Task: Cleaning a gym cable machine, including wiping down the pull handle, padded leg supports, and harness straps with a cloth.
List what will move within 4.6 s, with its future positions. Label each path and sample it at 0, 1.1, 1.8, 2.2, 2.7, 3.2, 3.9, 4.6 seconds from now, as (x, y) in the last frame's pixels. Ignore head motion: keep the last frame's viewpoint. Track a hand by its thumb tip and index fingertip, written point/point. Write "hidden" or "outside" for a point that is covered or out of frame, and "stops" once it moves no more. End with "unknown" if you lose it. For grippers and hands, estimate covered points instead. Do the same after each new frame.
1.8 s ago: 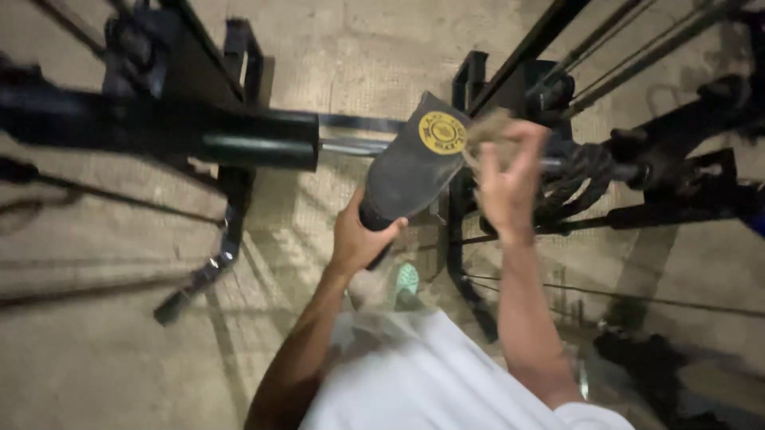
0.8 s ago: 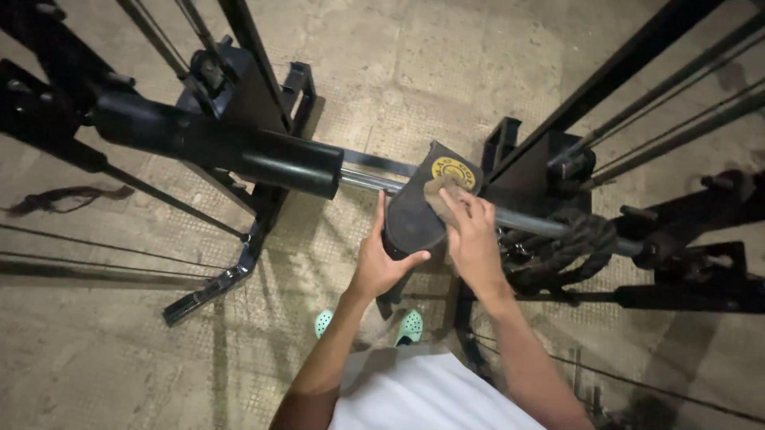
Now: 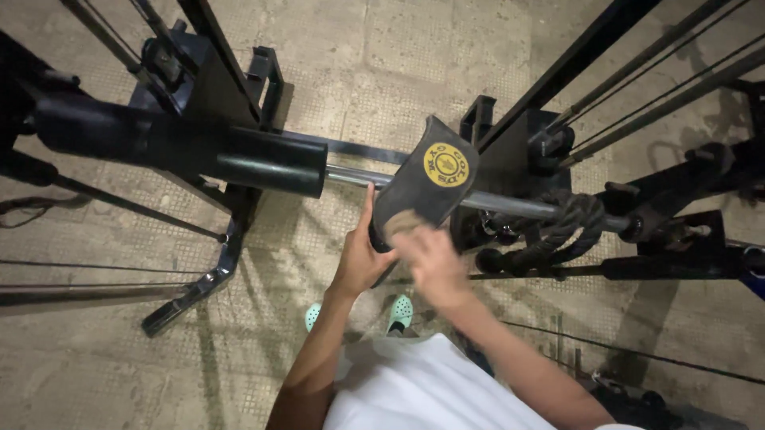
black weightlifting belt with yellow logo: (430, 182) (428, 179) (404, 201) (430, 171) (427, 177) stops
brown cleaning cloth: (405, 229) (397, 222) (427, 170) (389, 205) (377, 216) (382, 219) (401, 223) (392, 225)
left hand: (409, 250)/(366, 183) (395, 245)/(363, 180) (416, 252)/(366, 181) (414, 250)/(364, 189) (408, 248)/(393, 221) (404, 245)/(381, 200) (399, 256)/(369, 192) (408, 246)/(364, 182)
right hand: (421, 262)/(400, 233) (411, 249)/(409, 216) (420, 184)/(423, 160) (398, 221)/(381, 197) (380, 239)/(365, 221) (398, 254)/(373, 234) (412, 245)/(393, 231) (396, 247)/(381, 230)

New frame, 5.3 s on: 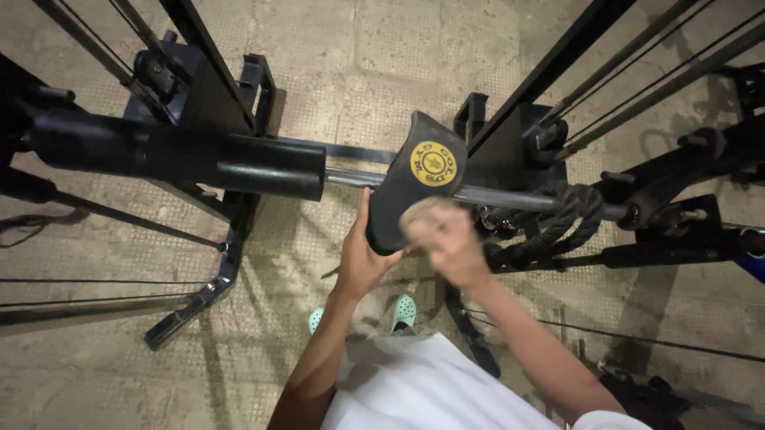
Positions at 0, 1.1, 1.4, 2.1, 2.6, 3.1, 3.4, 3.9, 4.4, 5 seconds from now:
black weightlifting belt with yellow logo: (422, 176) (408, 196) (418, 180) (424, 186) (396, 216) (409, 207) (411, 198) (410, 194) (409, 203) (402, 197)
brown cleaning cloth: (422, 220) (434, 169) (412, 213) (379, 212) (401, 174) (435, 159) (388, 234) (410, 221) (456, 157) (418, 204)
left hand: (410, 251)/(365, 186) (408, 258)/(365, 189) (418, 257)/(369, 193) (402, 258)/(365, 204) (391, 266)/(364, 198) (393, 270)/(365, 202) (396, 266)/(362, 200) (391, 267)/(363, 198) (391, 265)/(363, 198) (385, 259)/(363, 202)
right hand: (437, 244)/(416, 227) (433, 178)/(430, 157) (409, 243)/(404, 211) (392, 243)/(371, 222) (401, 196)/(390, 180) (437, 174)/(433, 153) (404, 257)/(382, 239) (418, 251)/(398, 228) (460, 174)/(452, 150) (429, 227)/(410, 207)

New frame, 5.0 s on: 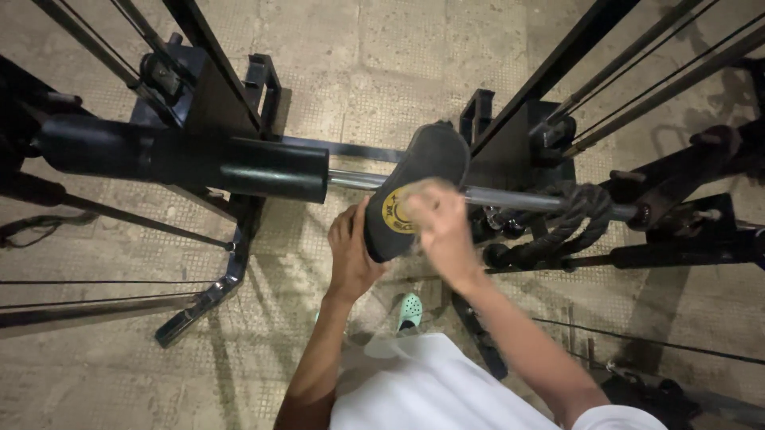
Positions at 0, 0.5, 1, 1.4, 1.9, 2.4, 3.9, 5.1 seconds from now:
black weightlifting belt with yellow logo: (403, 193) (410, 176) (402, 216) (424, 174) (425, 167) (407, 204) (408, 196) (410, 203)
brown cleaning cloth: (418, 201) (431, 195) (415, 149) (388, 200) (389, 188) (443, 150) (437, 204) (447, 162)
left hand: (386, 256)/(364, 198) (428, 246)/(384, 185) (422, 252)/(364, 193) (418, 240)/(355, 188) (419, 248)/(357, 189) (419, 249)/(371, 186) (415, 253)/(389, 187) (423, 253)/(372, 180)
right hand: (430, 224)/(410, 203) (429, 222)/(423, 193) (414, 178)/(398, 150) (396, 228)/(376, 202) (400, 201)/(374, 194) (436, 159)/(442, 140) (440, 228)/(432, 195) (446, 175)/(438, 152)

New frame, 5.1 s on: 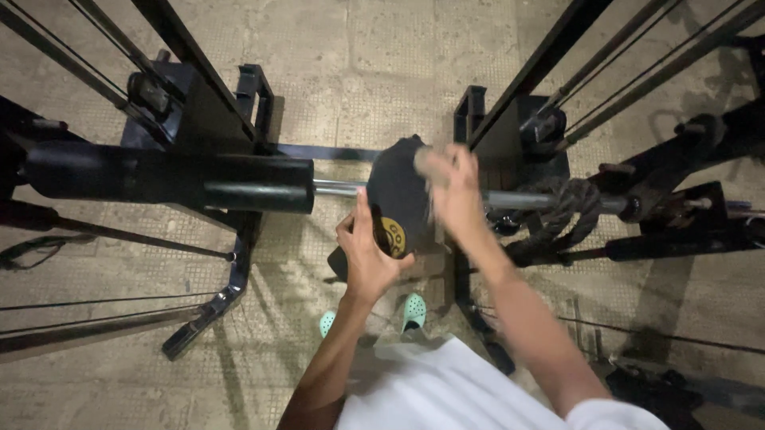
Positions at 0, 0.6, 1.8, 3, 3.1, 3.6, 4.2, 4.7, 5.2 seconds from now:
black weightlifting belt with yellow logo: (398, 209) (391, 209) (407, 197) (399, 195) (400, 194) (398, 194) (405, 182) (411, 184) (416, 162)
brown cleaning cloth: (433, 166) (413, 203) (436, 155) (414, 191) (420, 175) (423, 151) (430, 201) (384, 239) (378, 181)
left hand: (414, 258)/(358, 189) (414, 258)/(362, 192) (415, 252)/(397, 181) (410, 245)/(385, 182) (387, 231)/(357, 189) (367, 233)/(370, 244) (376, 218)/(379, 231) (350, 219)/(376, 218) (405, 239)/(385, 211)
right hand: (433, 179)/(423, 157) (420, 223)/(402, 197) (428, 162)/(437, 144) (420, 206)/(411, 179) (423, 191)/(416, 163) (420, 159)/(422, 140) (439, 226)/(425, 196) (394, 266)/(375, 237) (393, 198)/(370, 172)

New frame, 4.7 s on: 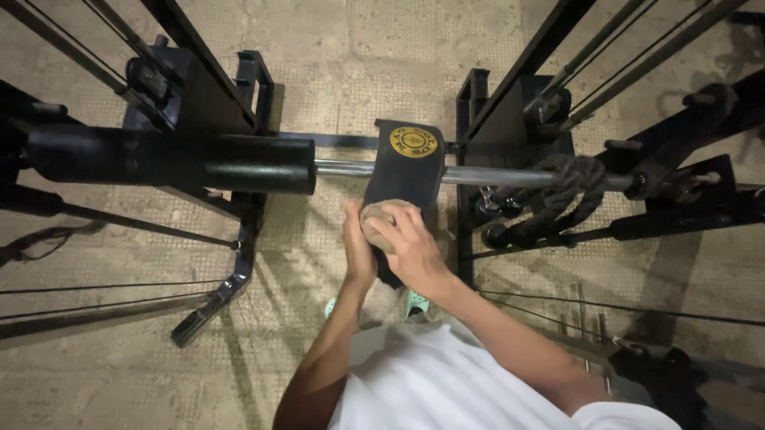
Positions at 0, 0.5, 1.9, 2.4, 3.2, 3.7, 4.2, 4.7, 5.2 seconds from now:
black weightlifting belt with yellow logo: (408, 167) (412, 145) (399, 172) (389, 157) (394, 178) (394, 178) (401, 182) (390, 190) (383, 194)
brown cleaning cloth: (381, 222) (374, 165) (411, 213) (391, 194) (416, 195) (417, 222) (406, 256) (432, 230) (418, 224)
left hand: (348, 204)/(373, 203) (403, 223)/(383, 195) (387, 205)/(410, 207) (381, 210)/(400, 201) (382, 200)/(407, 201) (386, 225)/(402, 221) (381, 219)/(396, 222) (363, 217)/(371, 230) (390, 261)/(350, 188)
right hand: (393, 250)/(372, 221) (389, 182)/(366, 155) (421, 239)/(403, 213) (401, 213)/(383, 191) (426, 221)/(413, 187) (416, 245)/(410, 216) (415, 286)/(397, 259) (425, 232)/(428, 218) (413, 166)/(388, 172)

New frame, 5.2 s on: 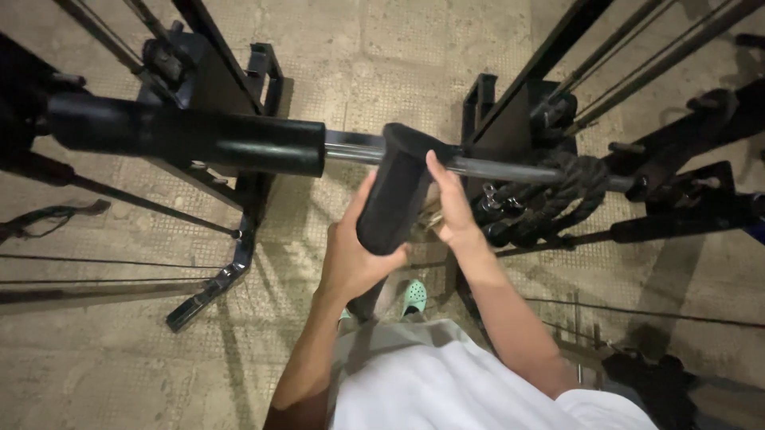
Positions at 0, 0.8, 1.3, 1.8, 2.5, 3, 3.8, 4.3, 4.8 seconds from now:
black weightlifting belt with yellow logo: (400, 179) (408, 130) (418, 137) (414, 175) (416, 152) (413, 162) (416, 151) (421, 146) (433, 128)
brown cleaning cloth: (432, 213) (401, 241) (449, 205) (455, 143) (388, 194) (377, 204) (393, 182) (394, 180) (404, 173)
left hand: (404, 244)/(369, 169) (411, 198)/(390, 161) (394, 147)/(386, 139) (391, 199)/(394, 183) (375, 255)/(376, 208) (379, 236)/(379, 200) (381, 230)/(371, 170) (384, 231)/(375, 170) (398, 223)/(370, 156)
right hand: (431, 155)/(405, 160) (400, 240)/(413, 233) (441, 172)/(439, 147) (460, 133)/(462, 117) (398, 209)/(375, 191) (387, 219)/(365, 192) (394, 197)/(378, 175) (398, 188)/(386, 166) (396, 176)/(407, 152)

